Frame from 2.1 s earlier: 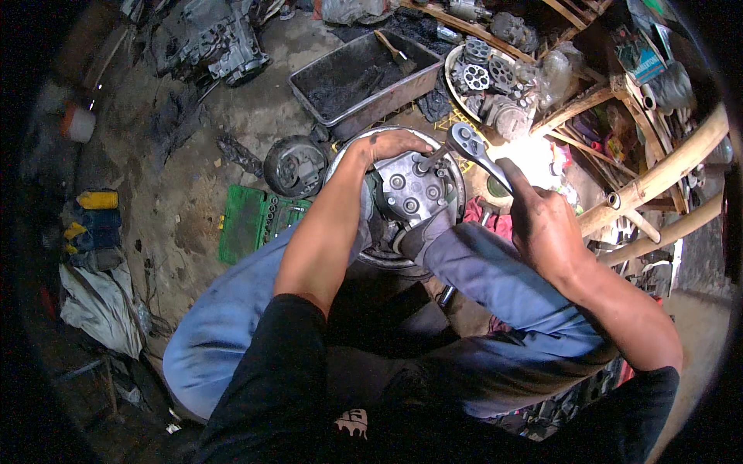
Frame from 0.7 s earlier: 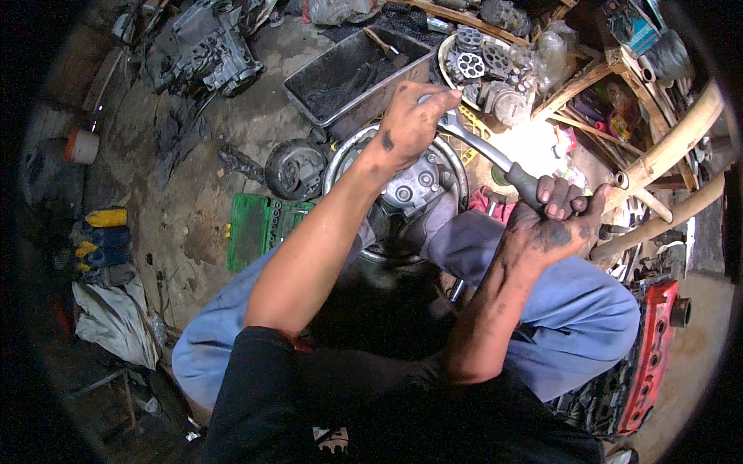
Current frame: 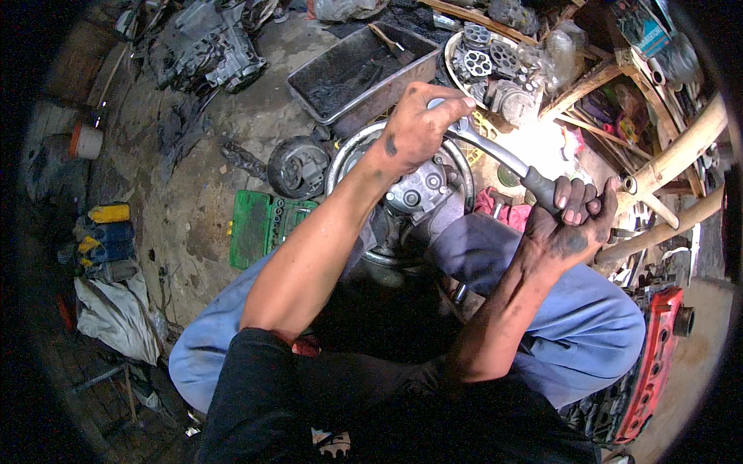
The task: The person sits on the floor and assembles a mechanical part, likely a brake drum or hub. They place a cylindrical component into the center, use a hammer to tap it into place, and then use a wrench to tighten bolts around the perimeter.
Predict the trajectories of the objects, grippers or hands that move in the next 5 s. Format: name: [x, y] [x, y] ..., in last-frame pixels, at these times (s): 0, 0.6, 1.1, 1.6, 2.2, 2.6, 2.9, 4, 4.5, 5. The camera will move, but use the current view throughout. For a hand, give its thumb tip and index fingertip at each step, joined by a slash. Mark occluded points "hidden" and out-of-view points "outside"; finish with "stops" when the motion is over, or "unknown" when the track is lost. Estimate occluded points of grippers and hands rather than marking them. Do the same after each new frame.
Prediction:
ratchet wrench with extension: [512, 162] [512, 167] [501, 164] [492, 159] [497, 165] [499, 162] [499, 159] [470, 166] [435, 195] [437, 178]
left hand: [466, 112]/[464, 104] [472, 109]/[468, 107] [459, 103]/[455, 114] [438, 88]/[444, 95] [450, 106]/[454, 114] [447, 119]/[450, 109] [437, 125]/[450, 111] [383, 118]/[419, 116] [386, 100]/[415, 116] [390, 144]/[386, 134]
right hand: [617, 187]/[601, 210] [621, 193]/[597, 216] [600, 197]/[579, 193] [604, 198]/[579, 208] [606, 183]/[590, 208] [603, 169]/[593, 199] [603, 159]/[595, 191] [538, 175]/[515, 154] [429, 223]/[439, 187] [423, 199]/[438, 167]

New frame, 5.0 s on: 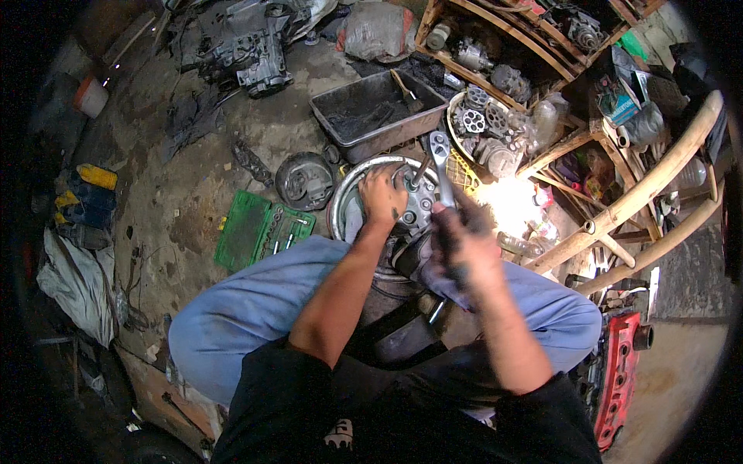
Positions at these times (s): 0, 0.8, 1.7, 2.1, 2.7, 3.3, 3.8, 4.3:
ratchet wrench with extension: [447, 195] [455, 214] [470, 161] [459, 271] [423, 258] [381, 247] [410, 277] [372, 170]
hammer with metal handle: [438, 310] [438, 310] [438, 310] [438, 310] [460, 278] [449, 273] [494, 244] [555, 203]
left hand: [399, 173]/[396, 165] [407, 172]/[404, 166] [358, 170]/[378, 174] [457, 223]/[482, 190] [434, 240]/[423, 270] [379, 243]/[380, 272] [421, 277]/[406, 298] [417, 165]/[386, 180]
right hand: [437, 206]/[446, 189] [439, 229]/[444, 200] [463, 165]/[455, 168] [454, 288]/[467, 265] [466, 265]/[459, 265] [446, 272]/[466, 264] [486, 254]/[485, 255] [532, 206]/[531, 178]

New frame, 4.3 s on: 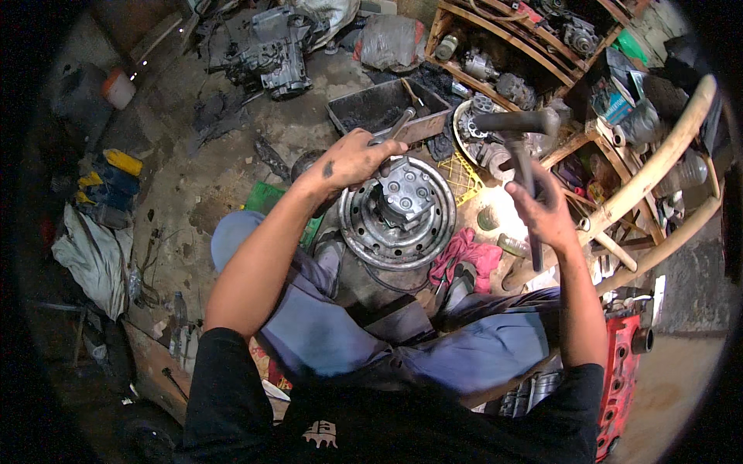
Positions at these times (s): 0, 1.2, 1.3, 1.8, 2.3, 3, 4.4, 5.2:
ratchet wrench with extension: [366, 153] [355, 144] [355, 145] [355, 145] [359, 148] [336, 172] [318, 166] [319, 168]
hammer with metal handle: [526, 180] [465, 216] [466, 212] [461, 212] [463, 203] [463, 195] [453, 213] [442, 219]
left hand: [401, 148]/[379, 164] [371, 130]/[372, 156] [369, 129]/[369, 158] [368, 135]/[369, 159] [373, 143]/[371, 163] [376, 131]/[376, 144] [350, 130]/[347, 143] [354, 128]/[355, 142]
right hand: [507, 186]/[511, 164] [448, 203]/[434, 177] [447, 201]/[432, 174] [446, 202]/[434, 174] [450, 196]/[440, 166] [455, 191]/[454, 169] [444, 202]/[434, 173] [429, 210]/[417, 182]

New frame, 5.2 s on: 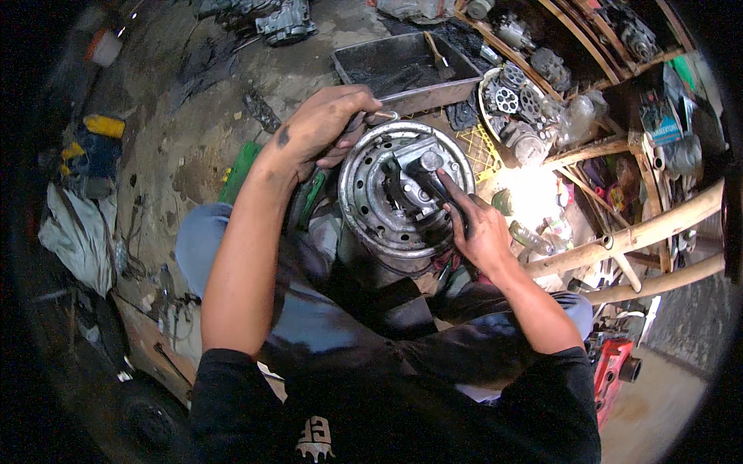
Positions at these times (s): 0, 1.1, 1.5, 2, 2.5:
ratchet wrench with extension: [319, 157] [332, 152] [330, 146] [330, 149] [327, 151]
hammer with metal handle: [462, 213] [479, 200] [476, 208] [472, 209] [478, 203]
right hand: [453, 208]/[444, 174] [473, 200]/[470, 164] [467, 205]/[466, 167] [468, 209]/[462, 172] [469, 201]/[467, 165]

